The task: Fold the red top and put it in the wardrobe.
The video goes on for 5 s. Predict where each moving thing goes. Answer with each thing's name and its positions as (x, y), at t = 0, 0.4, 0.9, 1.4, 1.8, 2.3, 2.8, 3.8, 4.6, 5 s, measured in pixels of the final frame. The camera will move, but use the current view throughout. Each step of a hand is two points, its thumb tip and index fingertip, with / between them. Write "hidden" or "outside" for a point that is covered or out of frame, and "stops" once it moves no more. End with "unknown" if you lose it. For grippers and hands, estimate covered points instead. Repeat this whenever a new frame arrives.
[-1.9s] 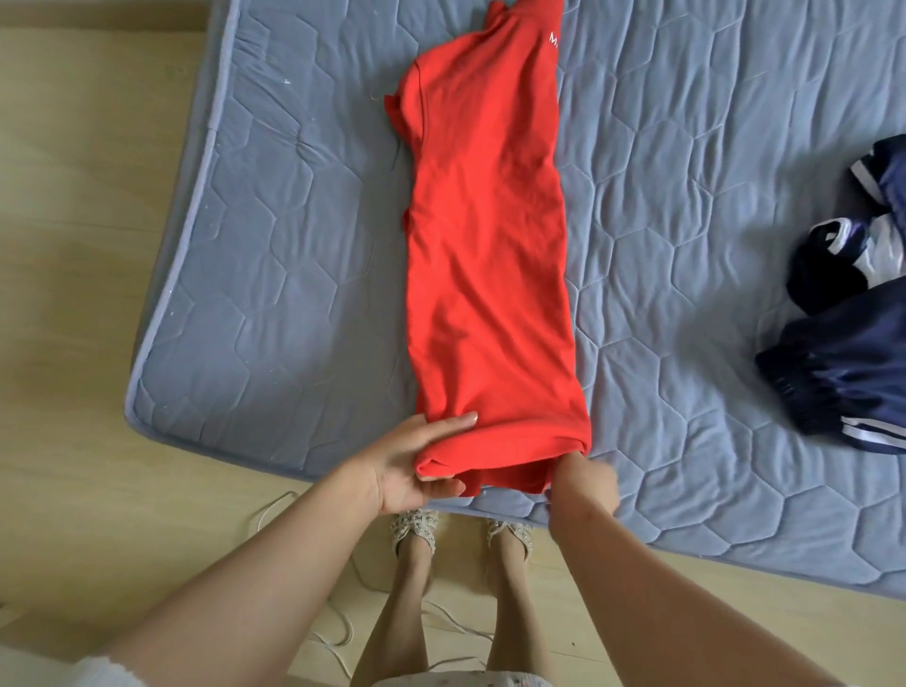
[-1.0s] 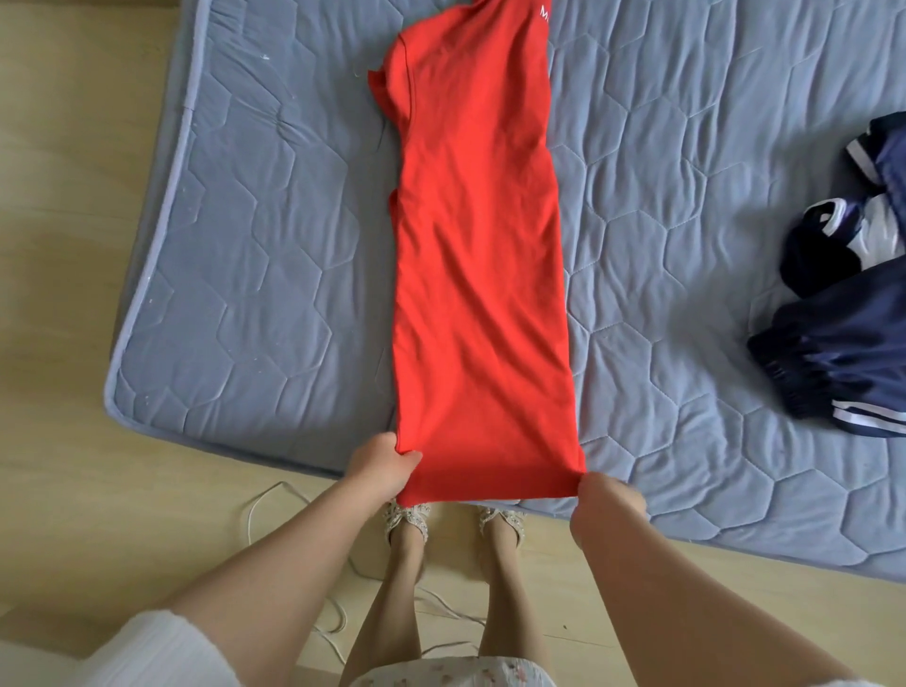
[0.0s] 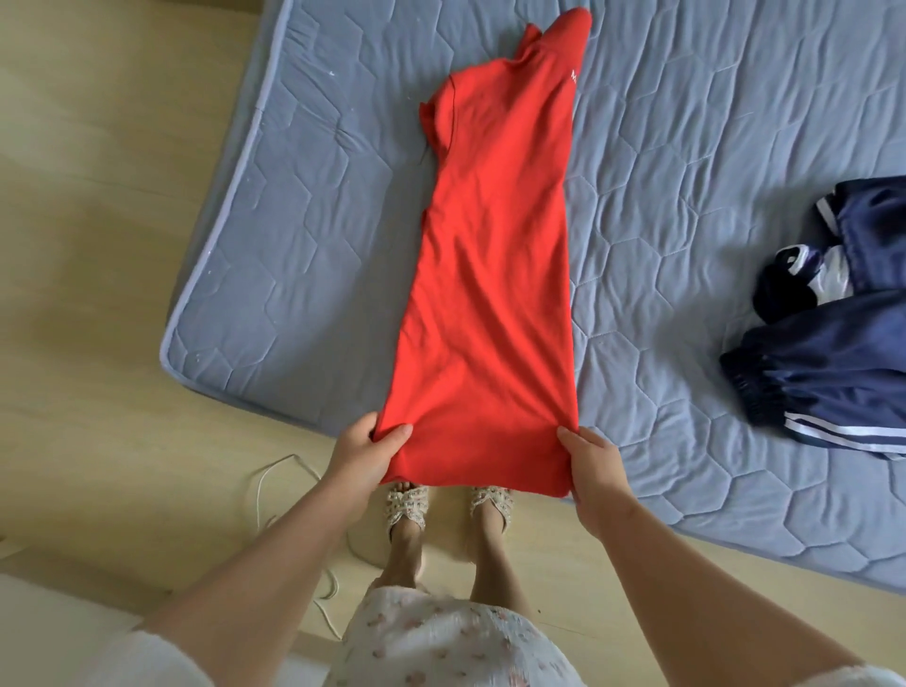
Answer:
red top: (495, 276) (472, 344) (420, 433) (475, 265) (513, 193) (508, 228) (500, 242) (492, 237) (508, 191) (487, 317)
left hand: (410, 425)/(406, 425) (358, 463)/(344, 495) (266, 569)/(286, 521) (375, 224)/(389, 215) (462, 68)/(440, 72) (433, 250)/(419, 250) (457, 209)/(420, 195) (452, 227)/(440, 234) (439, 241)/(437, 218) (437, 320)/(427, 322)
right hand: (557, 433)/(556, 444) (526, 501)/(519, 524) (466, 616)/(465, 645) (580, 296)/(582, 294) (648, 119)/(616, 142) (532, 289)/(543, 284) (544, 229)/(561, 234) (534, 225)/(540, 238) (586, 220)/(586, 230) (542, 324)/(549, 335)

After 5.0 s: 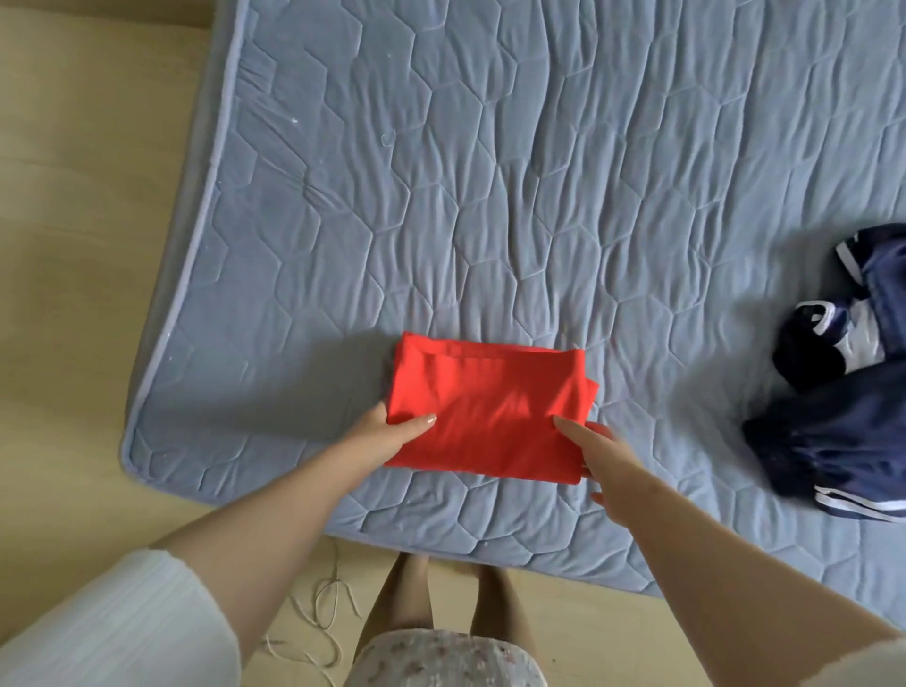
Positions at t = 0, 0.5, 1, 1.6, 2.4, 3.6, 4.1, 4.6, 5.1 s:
left hand: (435, 415)/(423, 413) (408, 383)/(396, 367) (470, 403)/(465, 360) (469, 384)/(462, 341) (424, 376)/(420, 383) unknown
right hand: (550, 416)/(559, 426) (596, 410)/(607, 393) (498, 398)/(509, 357) (495, 390)/(505, 359) (532, 389)/(536, 407) unknown

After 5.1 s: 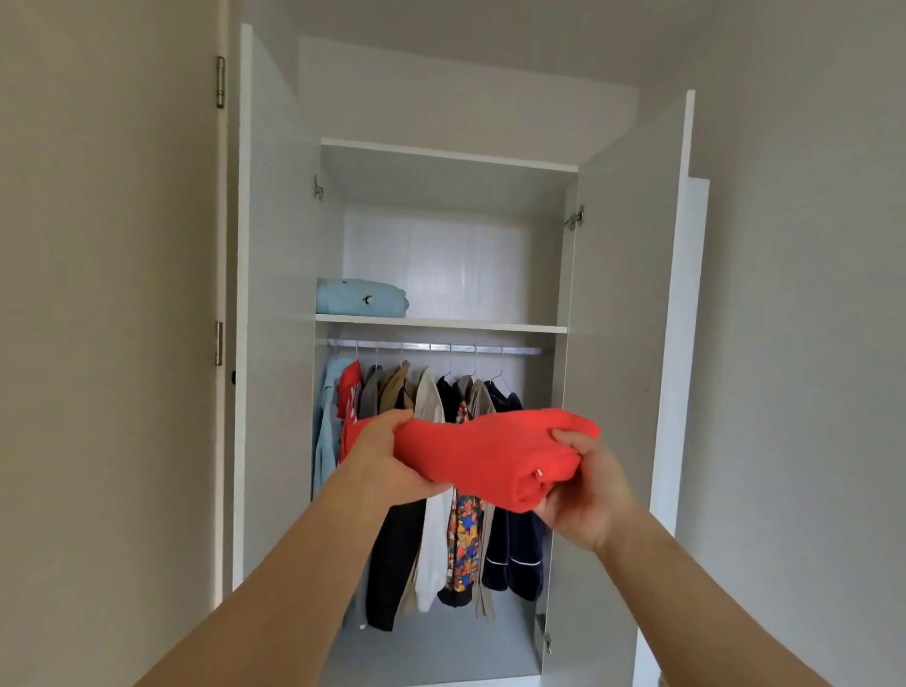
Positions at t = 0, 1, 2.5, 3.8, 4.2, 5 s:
red top: (481, 453) (456, 324) (444, 320) (437, 315) (436, 313) (433, 306)
left hand: (429, 412)/(433, 426) (420, 304)/(423, 302) (433, 305)/(435, 299) (427, 308)/(430, 300) (427, 311)/(431, 303) (450, 358)/(451, 349)
right hand: (537, 436)/(518, 430) (468, 299)/(461, 299) (451, 306)/(454, 308) (435, 313)/(433, 303) (440, 311)/(436, 313) (466, 359)/(467, 348)

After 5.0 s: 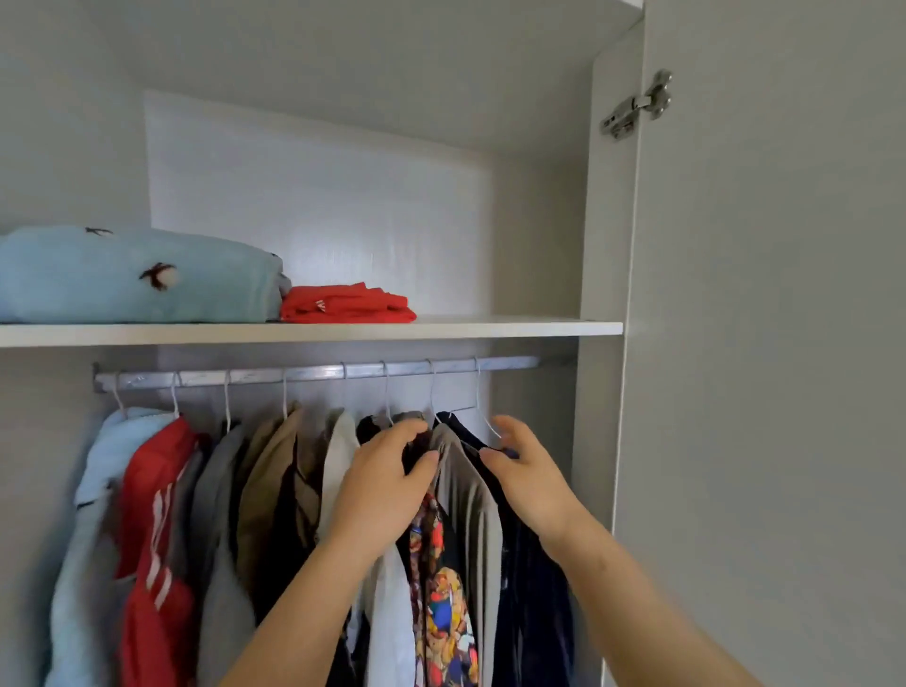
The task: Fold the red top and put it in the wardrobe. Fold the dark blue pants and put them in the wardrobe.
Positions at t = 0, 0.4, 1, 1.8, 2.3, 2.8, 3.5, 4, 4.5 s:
left hand: (433, 447)/(429, 414) outside unknown
right hand: (479, 445)/(476, 412) outside unknown

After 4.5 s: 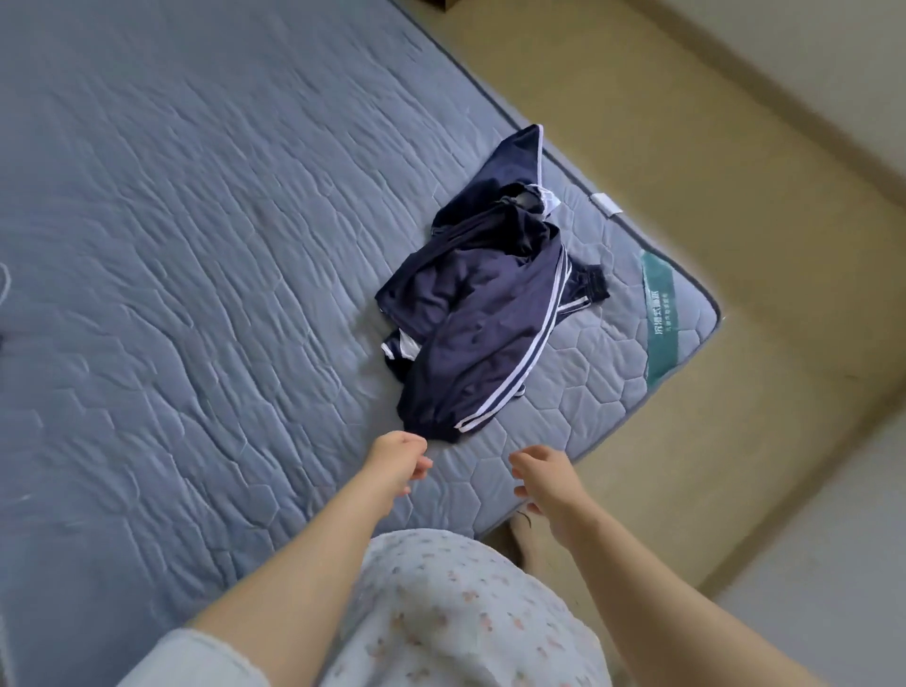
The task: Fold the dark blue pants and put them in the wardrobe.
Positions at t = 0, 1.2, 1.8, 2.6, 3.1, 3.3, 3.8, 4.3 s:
dark blue pants with white stripes: (478, 319) (488, 310) (423, 330) (373, 298) (318, 146) outside outside outside
left hand: (419, 443)/(428, 443) (431, 411)/(425, 415) (339, 358)/(340, 356) (338, 300)/(266, 204) outside unknown
right hand: (511, 455)/(506, 459) (470, 402)/(467, 405) (371, 452)/(367, 354) (285, 214)/(279, 226) outside unknown

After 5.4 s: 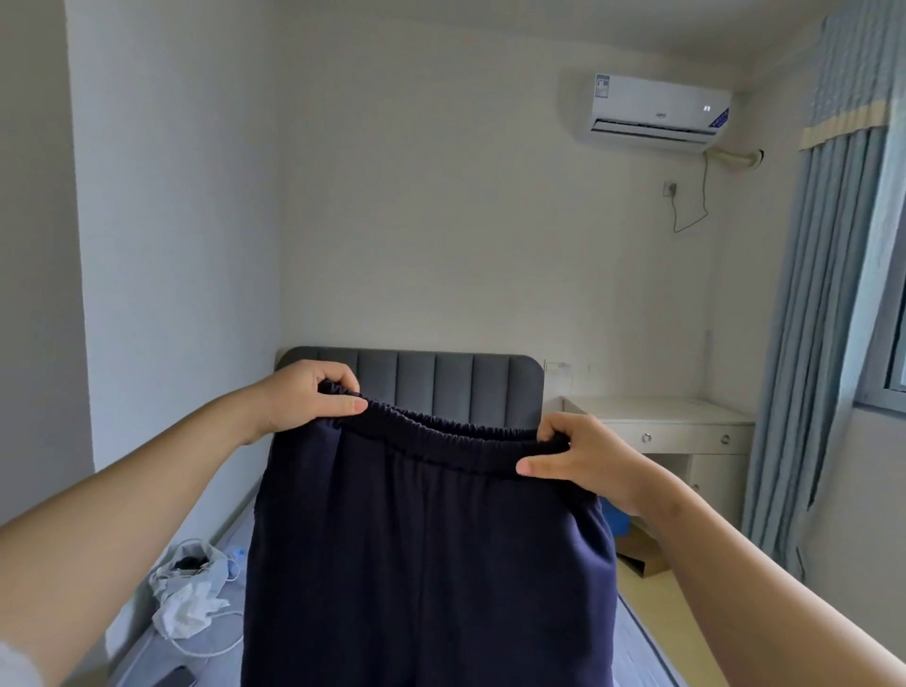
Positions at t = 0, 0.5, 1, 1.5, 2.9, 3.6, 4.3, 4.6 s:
dark blue pants with white stripes: (429, 552) (386, 562) (379, 605) (393, 617) (462, 605) (442, 597) (410, 559) (410, 532)
left hand: (368, 403)/(358, 407) (317, 413)/(280, 403) (336, 487)/(323, 487) (389, 502)/(385, 481) (500, 501)/(493, 407) (433, 483)/(427, 396) (411, 455)/(377, 408) (384, 386)/(382, 366)
right hand: (513, 466)/(547, 456) (481, 418)/(502, 426) (472, 507)/(481, 505) (450, 478)/(473, 481) (509, 470)/(500, 466) (450, 464)/(456, 447) (424, 418)/(456, 424) (428, 393)/(468, 336)

